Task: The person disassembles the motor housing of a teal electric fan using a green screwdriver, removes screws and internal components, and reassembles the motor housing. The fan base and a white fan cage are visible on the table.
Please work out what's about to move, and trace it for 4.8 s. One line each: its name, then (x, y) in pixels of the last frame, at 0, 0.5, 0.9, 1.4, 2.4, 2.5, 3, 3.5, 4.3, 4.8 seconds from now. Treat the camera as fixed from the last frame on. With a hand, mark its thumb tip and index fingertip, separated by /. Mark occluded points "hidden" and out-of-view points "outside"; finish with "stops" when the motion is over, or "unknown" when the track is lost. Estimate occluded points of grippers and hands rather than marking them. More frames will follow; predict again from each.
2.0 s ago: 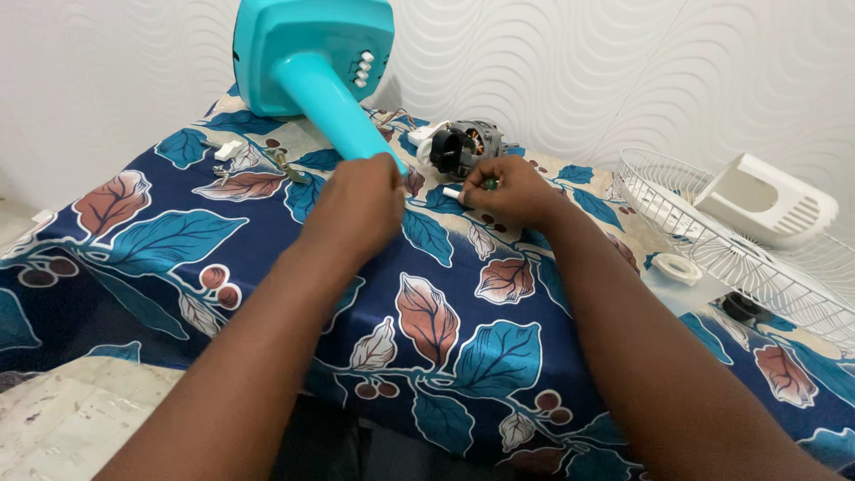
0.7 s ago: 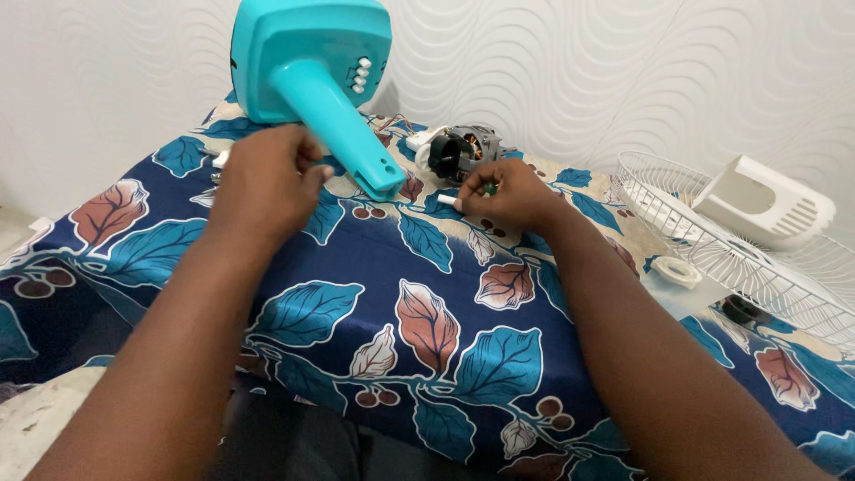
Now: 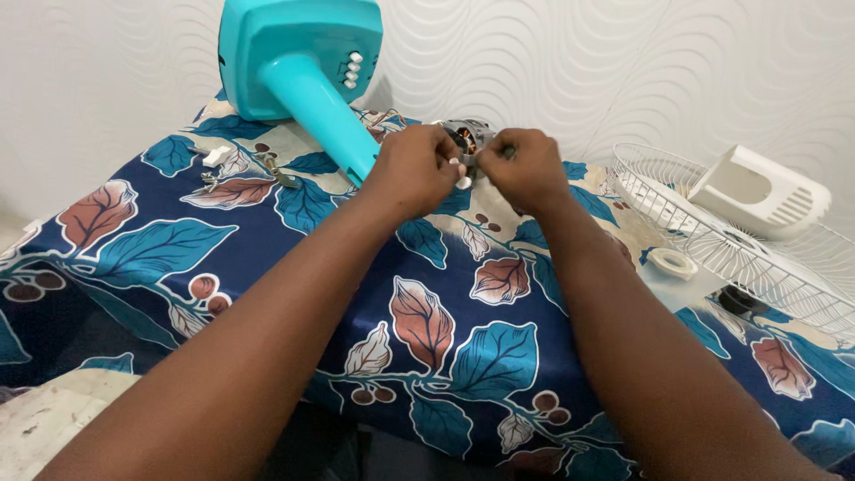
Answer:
green screwdriver: (506, 152) hidden hidden hidden (502, 149) (503, 150) hidden hidden (504, 176) (497, 189)
fan motor with black gearbox: (462, 142) (462, 142) (462, 142) (462, 142) (462, 142) (456, 151) (461, 147) (480, 138) (483, 102) (478, 120)
small white plastic pin: (456, 164) (502, 212) (528, 218) (552, 222) hidden hidden hidden hidden hidden hidden
left hand: (462, 172)/(450, 164) (502, 216)/(489, 200) (523, 223)/(513, 207) (548, 235)/(541, 210) (441, 89)/(438, 92) (438, 89)/(436, 92) (435, 76)/(427, 88) (441, 88)/(441, 100) (449, 69)/(482, 108) (451, 93)/(473, 123)
right hand: (483, 152)/(489, 151) (522, 206)/(534, 199) (541, 200)/(573, 197) (549, 192)/(573, 178) (466, 147)/(505, 141) (463, 148)/(506, 146) (456, 157)/(495, 152) (490, 130)/(496, 156) (499, 127)/(471, 123) (488, 144)/(467, 144)

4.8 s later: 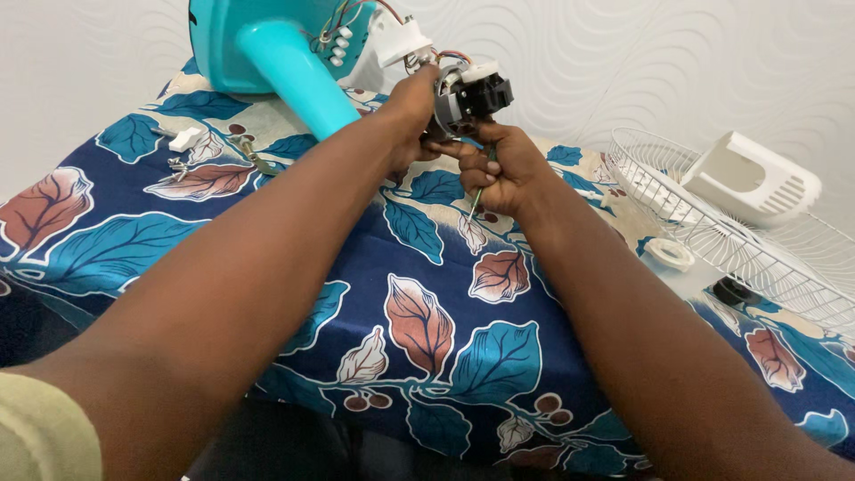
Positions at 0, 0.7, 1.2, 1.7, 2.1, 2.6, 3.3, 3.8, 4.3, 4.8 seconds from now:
green screwdriver: (485, 174) (487, 182) (498, 164) (497, 176) (498, 173) (522, 128) (511, 101) stops
fan motor with black gearbox: (468, 98) (464, 102) (459, 97) (459, 109) (450, 124) (444, 118) stops
left hand: (435, 68)/(459, 101) (447, 64)/(428, 101) (424, 63)/(418, 101) (432, 69)/(444, 93) (439, 75)/(451, 106) (438, 84)/(451, 97) (440, 87)/(438, 98) (441, 86)/(433, 100) (444, 87)/(433, 100) (448, 93)/(429, 100)
right hand: (475, 125)/(452, 124) (479, 129)/(460, 132) (490, 110)/(462, 122) (497, 114)/(486, 111) (499, 114)/(492, 121) (576, 84)/(539, 111) (498, 75)/(505, 94) (484, 77)/(489, 97) (485, 69)/(493, 105) (495, 71)/(495, 99)

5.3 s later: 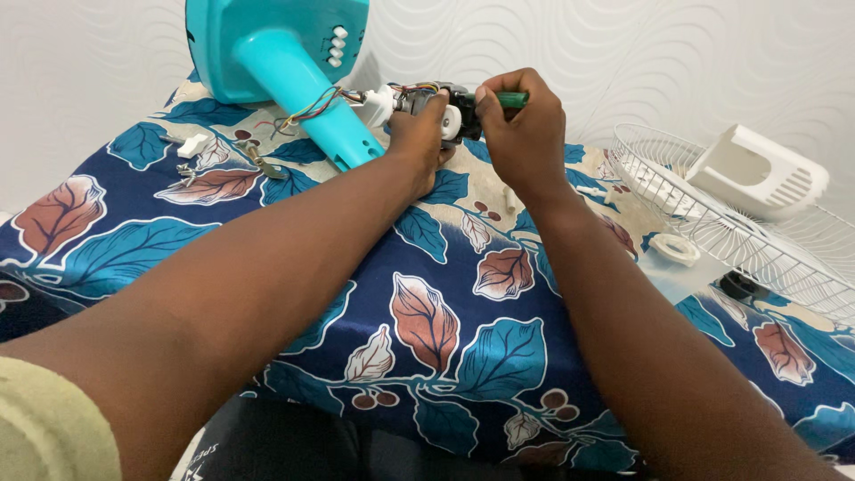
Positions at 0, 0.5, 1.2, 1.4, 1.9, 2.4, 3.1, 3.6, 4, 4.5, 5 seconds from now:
right hand: (479, 90)/(489, 92) (494, 76)/(499, 92) (493, 100)/(502, 106) (485, 107)/(489, 98) (484, 100)/(505, 97) (485, 99)/(499, 94) (476, 102)/(491, 98) (492, 87)/(497, 91) (500, 80)/(508, 91) (488, 82)/(504, 96) (488, 83)/(497, 95)

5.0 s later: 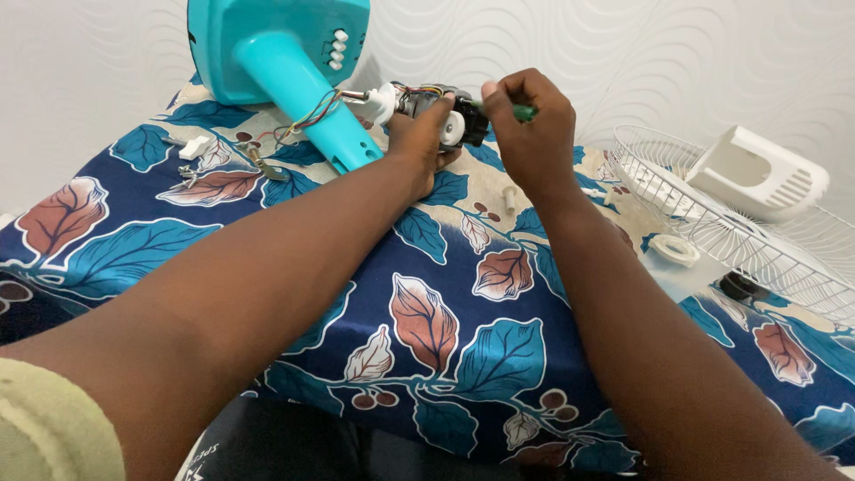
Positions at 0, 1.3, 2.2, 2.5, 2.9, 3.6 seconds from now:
green screwdriver: (510, 110) (515, 107) (519, 105) (515, 103) (512, 103) (549, 87)
right hand: (489, 86)/(497, 97) (490, 97)/(508, 90) (502, 92)/(512, 96) (492, 103)/(500, 97) (492, 103)/(493, 92) (547, 57)/(529, 91)

